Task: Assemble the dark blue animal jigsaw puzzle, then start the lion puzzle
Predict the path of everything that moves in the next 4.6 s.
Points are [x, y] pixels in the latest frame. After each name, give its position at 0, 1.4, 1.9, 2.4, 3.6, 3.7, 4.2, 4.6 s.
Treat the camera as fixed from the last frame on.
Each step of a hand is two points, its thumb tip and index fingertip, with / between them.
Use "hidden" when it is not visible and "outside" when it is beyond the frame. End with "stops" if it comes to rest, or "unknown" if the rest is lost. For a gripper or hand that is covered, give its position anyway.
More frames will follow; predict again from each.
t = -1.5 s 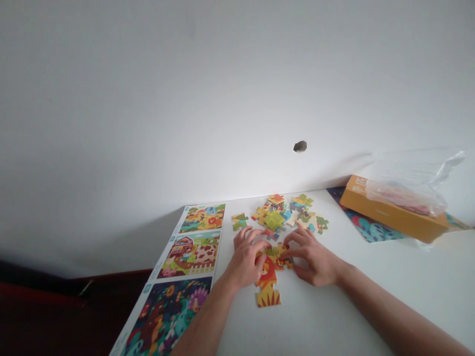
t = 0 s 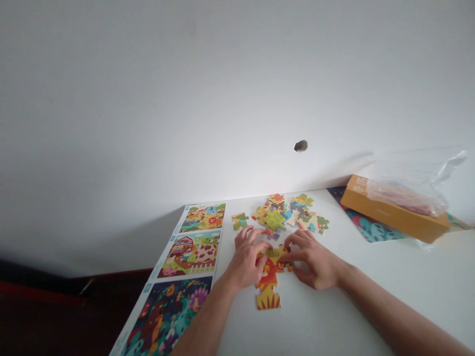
left hand: [261, 257]/[272, 251] [267, 256]/[277, 247] [265, 254]/[278, 250] [265, 255]/[279, 255] [273, 266]/[274, 256] [273, 266]/[274, 256] [272, 267]/[274, 256] [277, 264]/[278, 244]
right hand: [300, 271]/[278, 263] [289, 281]/[278, 259] [290, 283]/[275, 275] [289, 290]/[278, 288] [288, 267]/[288, 251] [287, 274]/[285, 252] [286, 280]/[285, 253] [290, 239]/[287, 223]

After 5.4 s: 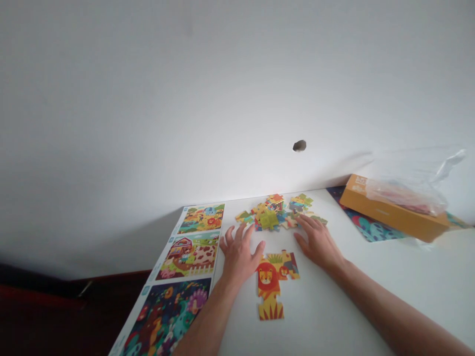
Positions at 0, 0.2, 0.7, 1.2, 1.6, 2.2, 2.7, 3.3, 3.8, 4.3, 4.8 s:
orange and yellow corner puzzle piece: [275, 199] [275, 199] [275, 199] [273, 198] [291, 194] [285, 252] [284, 257] [290, 257] [290, 262] [287, 285] [286, 286]
left hand: [259, 243]/[255, 227] [265, 249]/[266, 231] [263, 247]/[263, 234] [268, 253]/[263, 233] [268, 251]/[263, 234] [274, 266]/[280, 242] [275, 264]/[281, 250] [271, 272]/[280, 251] [265, 262]/[275, 254] stops
right hand: [298, 234]/[293, 218] [294, 240]/[285, 223] [300, 228]/[293, 220] [280, 197]/[280, 193] [300, 192]/[300, 189] [293, 245]/[286, 247] [292, 275]/[283, 247] [297, 276]/[294, 259] [299, 281]/[301, 267] [296, 309]/[295, 286] [294, 310]/[291, 286]

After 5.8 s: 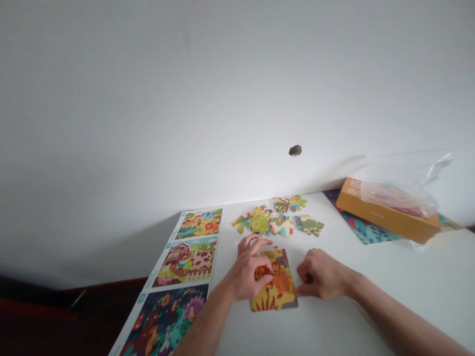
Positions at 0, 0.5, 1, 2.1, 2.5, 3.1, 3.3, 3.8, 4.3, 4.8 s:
joined lion puzzle section: [272, 281] [272, 281] [272, 281] [272, 281] [272, 281] [272, 281] [272, 281] [272, 281] [276, 300] [276, 300]
orange and yellow corner puzzle piece: [285, 294] [285, 294] [285, 294] [285, 294] [285, 294] [285, 294] [285, 294] [284, 292] [291, 320] [291, 320]
left hand: [267, 277]/[271, 276] [269, 277]/[271, 278] [269, 276]/[270, 277] [268, 276]/[270, 280] [270, 277]/[278, 277] [280, 291]/[285, 271] [278, 287]/[285, 271] [259, 254]/[270, 250] [267, 259]/[273, 256] [256, 244]/[258, 230]
right hand: [301, 292]/[311, 290] [299, 285]/[312, 285] [297, 282]/[312, 283] [297, 276]/[307, 279] [294, 275]/[306, 278] [293, 281]/[290, 280] [294, 285]/[285, 282] [294, 284]/[287, 286] [295, 243]/[290, 229] [287, 255]/[274, 239]

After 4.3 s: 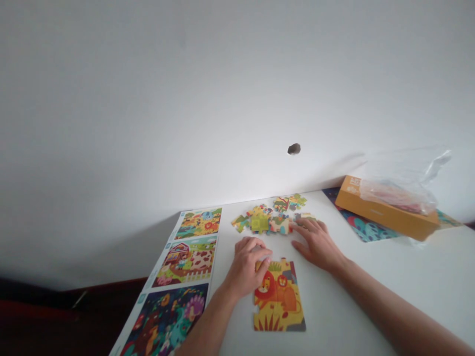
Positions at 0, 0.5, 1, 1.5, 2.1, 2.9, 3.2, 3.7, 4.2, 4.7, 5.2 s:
lime green puzzle piece: [259, 223] [251, 222] [253, 234] hidden hidden hidden hidden hidden hidden hidden hidden
left hand: [267, 258]/[272, 254] [255, 243]/[257, 229] [254, 243]/[251, 236] [239, 234]/[237, 229] [261, 252]/[264, 235] [258, 245]/[256, 228] [262, 250]/[261, 228] [253, 241]/[252, 230] [246, 241]/[254, 231] [243, 242]/[253, 233] [254, 242]/[255, 230]
right hand: [295, 241]/[289, 228] [286, 253]/[274, 238] [289, 249]/[281, 242] [292, 245]/[285, 238] [293, 245]/[285, 231] [283, 224]/[280, 214] [277, 235]/[271, 225] [278, 242]/[272, 221] [286, 237]/[274, 230] [288, 228]/[279, 226] [276, 233]/[273, 219]

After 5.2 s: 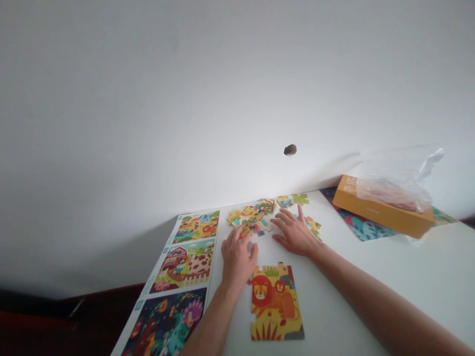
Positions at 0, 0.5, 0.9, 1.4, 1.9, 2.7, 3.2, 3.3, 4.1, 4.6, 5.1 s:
green puzzle piece with brown edge: hidden hidden [272, 229] [269, 230] [267, 242] [252, 246] [254, 247] [254, 246] [280, 242] [279, 252] [276, 256]
left hand: [252, 244]/[253, 232] [255, 246]/[254, 230] [252, 244]/[252, 231] [258, 250]/[263, 236] [256, 244]/[254, 229] [248, 247]/[250, 235] [251, 248]/[249, 240] [252, 248]/[249, 240] [271, 267]/[269, 234] [270, 270]/[274, 239] [270, 270]/[276, 243]
right hand: [275, 234]/[271, 220] [279, 234]/[267, 224] [303, 237]/[302, 234] [286, 241]/[277, 231] [280, 252]/[270, 240] [283, 244]/[276, 236] [287, 243]/[279, 239] [286, 244]/[278, 236] [286, 236]/[282, 232] [284, 243]/[281, 240] [280, 248]/[277, 245]

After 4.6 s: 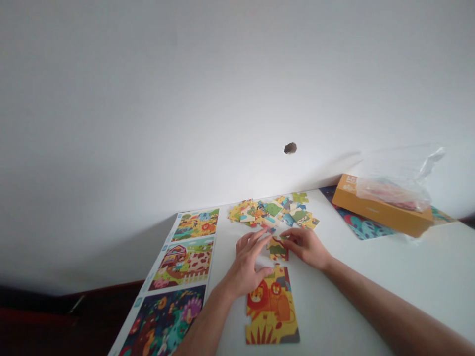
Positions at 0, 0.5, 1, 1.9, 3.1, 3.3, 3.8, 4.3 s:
left hand: [268, 269]/[273, 238] [269, 269]/[275, 241] [268, 261]/[276, 247] [268, 262]/[277, 252] [267, 264]/[279, 267] stops
right hand: [283, 241]/[280, 239] [279, 247]/[276, 243] [278, 247]/[276, 246] [279, 248]/[277, 246] [288, 250]/[278, 251] [289, 254]/[279, 256] [297, 254]/[286, 258] [301, 225]/[302, 216]

